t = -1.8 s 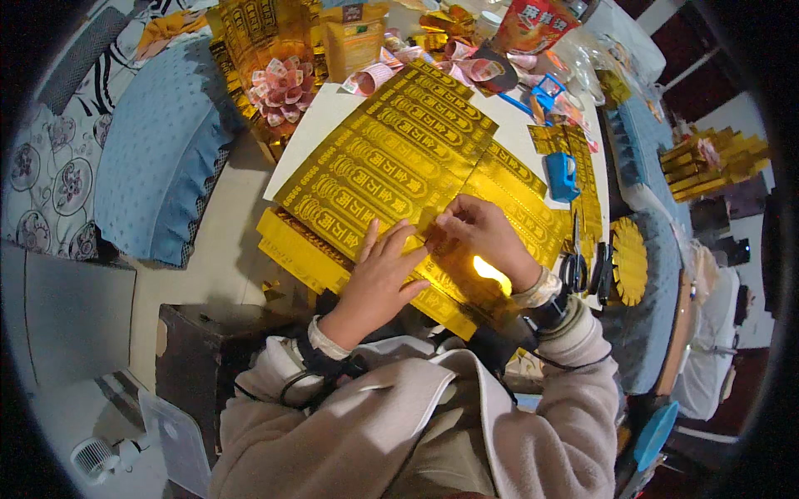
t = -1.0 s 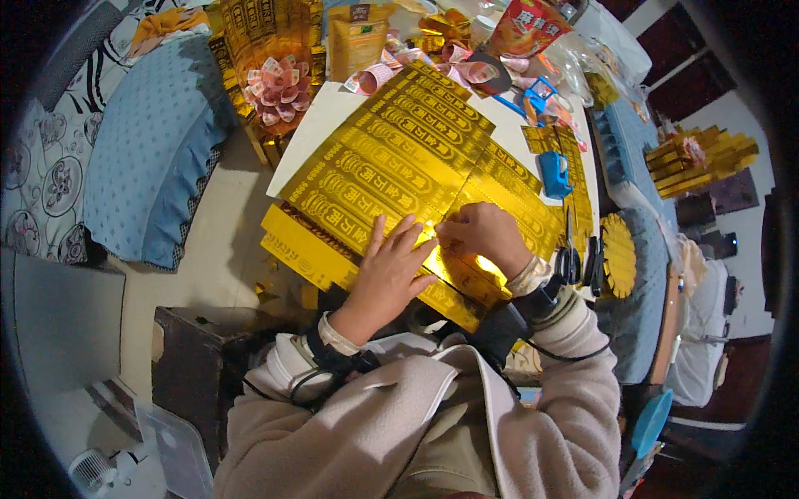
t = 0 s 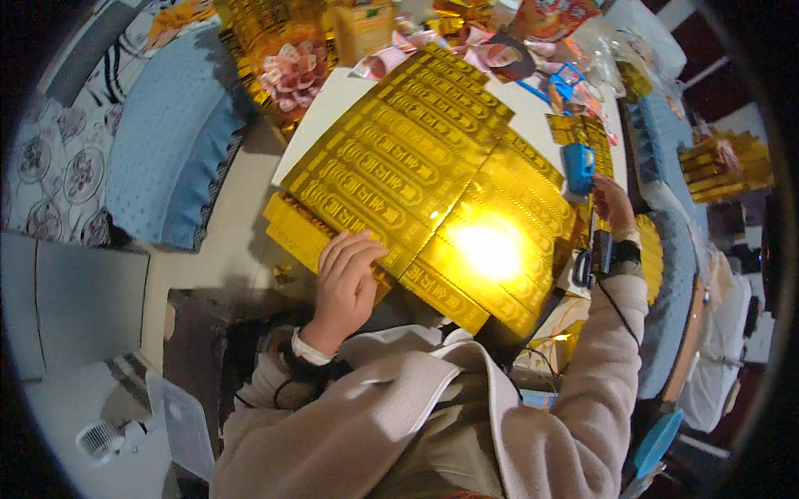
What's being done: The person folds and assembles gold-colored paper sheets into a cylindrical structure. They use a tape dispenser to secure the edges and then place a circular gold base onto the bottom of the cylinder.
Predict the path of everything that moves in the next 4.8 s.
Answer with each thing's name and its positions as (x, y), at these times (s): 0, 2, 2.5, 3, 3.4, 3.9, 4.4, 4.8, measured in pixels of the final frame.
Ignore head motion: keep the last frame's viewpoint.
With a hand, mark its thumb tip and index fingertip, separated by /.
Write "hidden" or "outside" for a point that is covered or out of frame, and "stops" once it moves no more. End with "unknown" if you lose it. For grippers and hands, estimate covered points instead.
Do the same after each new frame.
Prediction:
left hand: (364, 268)/(378, 249) (403, 269)/(409, 254) (411, 277)/(414, 245) (409, 281)/(410, 241) (411, 280)/(408, 232) (404, 276)/(410, 226) (406, 274)/(409, 226) (413, 274)/(401, 213)
right hand: (597, 174)/(593, 179) (433, 242)/(445, 241) (474, 243)/(487, 244) (590, 181)/(592, 180) (595, 174)/(595, 184) (596, 196)/(592, 202) (591, 191)/(589, 202) (444, 237)/(447, 241)

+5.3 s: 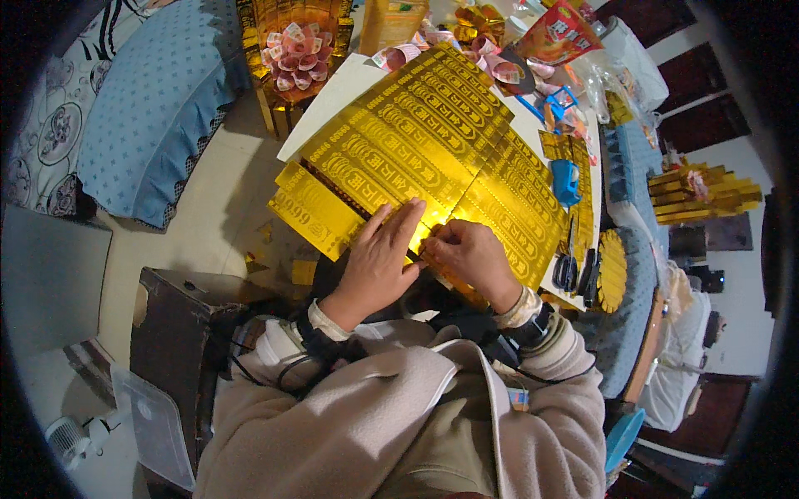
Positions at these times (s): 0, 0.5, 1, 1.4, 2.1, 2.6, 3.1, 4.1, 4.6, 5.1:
stepped gold paper panel: (431, 175) (431, 175) (427, 176) (431, 167) (428, 169) (432, 170) (439, 172) (482, 122) (482, 44) (475, 29)
left hand: (417, 264)/(420, 201) (420, 261)/(420, 203) (342, 274)/(346, 231) (359, 256)/(335, 219) (333, 247)/(276, 210) (317, 247)/(295, 209) (318, 233)/(313, 200) (317, 184)/(296, 149) (312, 144)/(292, 100) (310, 134)/(291, 90)
right hand: (428, 243)/(439, 245) (441, 253)/(454, 254) (535, 300)/(537, 281) (515, 307)/(520, 278) (516, 296)/(517, 274) (520, 303)/(521, 277) (530, 306)/(536, 282) (666, 201)/(686, 130) unknown

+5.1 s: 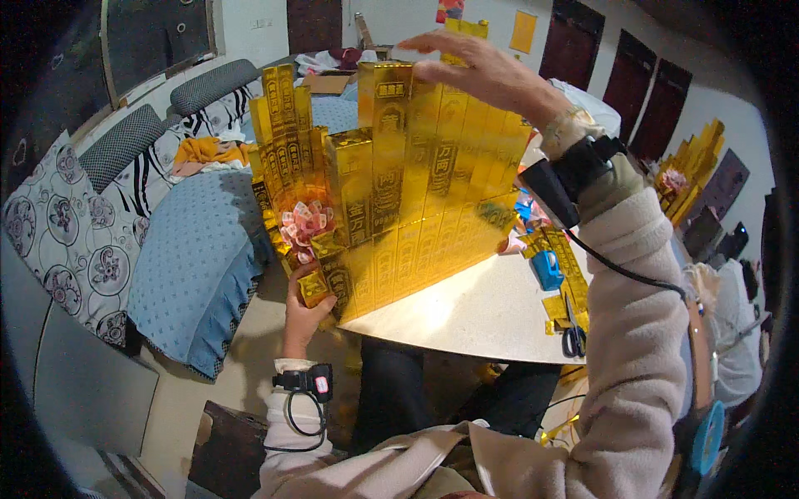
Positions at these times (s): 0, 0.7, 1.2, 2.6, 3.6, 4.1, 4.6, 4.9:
stepped gold paper panel: (418, 193) (425, 188) (425, 188) (425, 188) (395, 198) (465, 193) stops
left hand: (332, 298)/(312, 266) (311, 289)/(291, 257) (341, 145)/(318, 90) (340, 195)/(297, 151) (300, 281)/(276, 259) (368, 273)/(334, 238) (360, 296)/(337, 277) (377, 302)/(353, 284)
right hand: (423, 72)/(410, 50) (514, 168)/(524, 132) (522, 141)/(538, 105) (532, 159)/(532, 139) (510, 226)/(512, 192) (557, 288)/(567, 259) (556, 320)/(572, 284) (530, 331)/(554, 301)

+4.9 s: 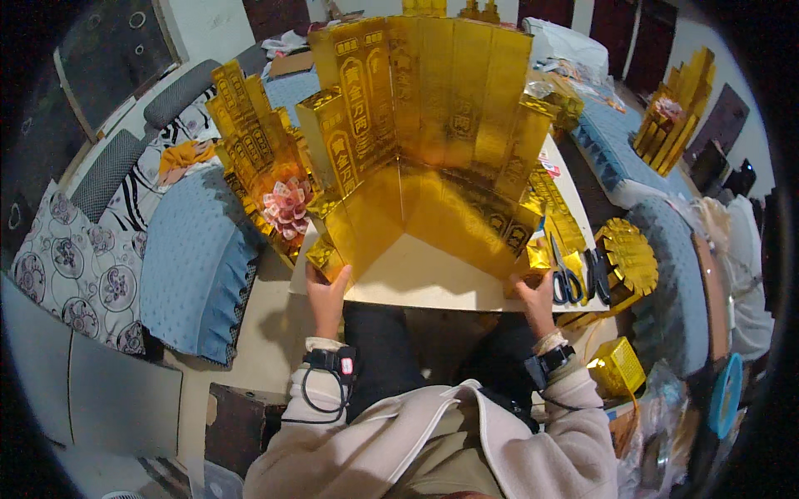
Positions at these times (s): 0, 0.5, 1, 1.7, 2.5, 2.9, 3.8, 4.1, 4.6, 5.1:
stepped gold paper panel: (418, 143) (420, 148) (417, 145) (432, 138) (432, 134) (431, 132) (432, 120) (438, 119) (435, 122) (431, 120)
left hand: (347, 266)/(324, 252) (347, 263)/(326, 249) (342, 268)/(322, 254) (367, 261)/(351, 251) (363, 258)/(343, 249) (366, 252)/(348, 245) (354, 242)/(325, 232) (360, 238)/(340, 225) (361, 240)/(331, 222) (362, 237)/(341, 224)
right hand: (512, 278)/(537, 245) (516, 269)/(538, 247) (510, 263)/(532, 249) (520, 265)/(535, 251) (494, 262)/(514, 257) (499, 248)/(515, 242) (511, 228)/(535, 222) (518, 231)/(537, 226) (523, 231)/(533, 224) (515, 231)/(532, 220)

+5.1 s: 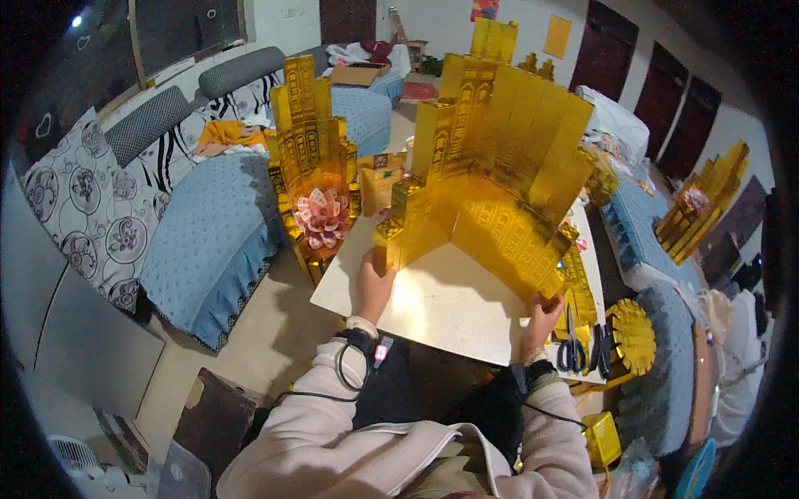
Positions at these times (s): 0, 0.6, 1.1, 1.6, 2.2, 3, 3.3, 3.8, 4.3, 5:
stepped gold paper panel: (487, 172) (482, 180) (467, 190) (447, 177) (442, 174) (466, 181) (477, 179) (494, 165) stops
gold paper cylinder base: (629, 339) (629, 339) (629, 339) (618, 346) (618, 344) (640, 383) (686, 384) (579, 362) (487, 315) (471, 296)
left hand: (393, 266)/(375, 249) (380, 270)/(370, 252) (367, 266)/(355, 250) (363, 266)/(348, 249) (357, 267)/(344, 250) (368, 273)/(354, 254) (383, 273)/(359, 249) (377, 289)/(359, 262) (392, 329)/(392, 292) (377, 292)/(373, 266)
right hand: (536, 294)/(554, 287) (530, 302)/(542, 292) (601, 333)/(612, 323) (611, 365)/(623, 374) (614, 362)/(624, 373) (673, 375)/(677, 376) (724, 401)/(731, 394) (696, 378)/(693, 358) (552, 343)/(579, 336) (496, 394)/(524, 371)

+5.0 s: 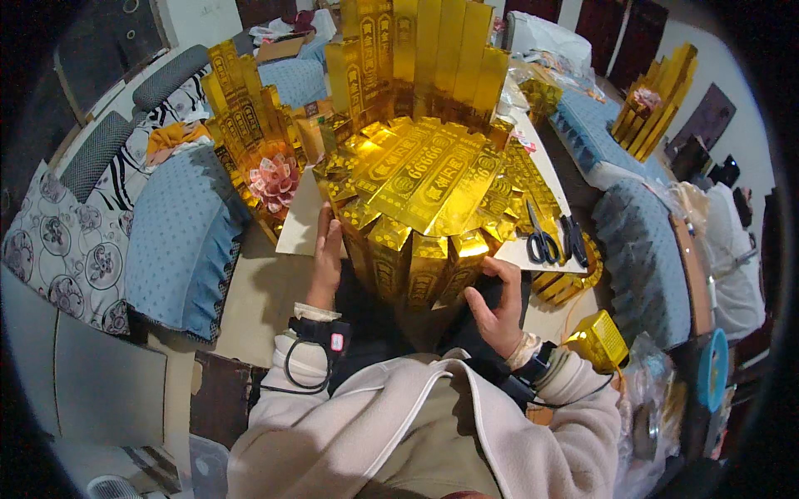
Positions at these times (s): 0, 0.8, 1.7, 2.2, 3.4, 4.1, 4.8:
stepped gold paper panel: (412, 81) (412, 81) (412, 81) (412, 81) (414, 87) (411, 59) (419, 27)
gold paper cylinder base: (422, 206) (413, 211) (431, 215) (433, 218) (423, 224) stops
left hand: (331, 223)/(323, 203) (321, 248)/(319, 229) (340, 244)/(337, 230) (352, 276)/(344, 258) (333, 181)/(305, 166) (316, 126)/(294, 115) (291, 89)/(268, 75)
right hand: (468, 291)/(487, 260) (506, 254)/(522, 226) (508, 264)/(519, 238) (510, 252)/(517, 228) (500, 164)/(509, 145) (517, 106)/(526, 94) (566, 75)/(574, 68)

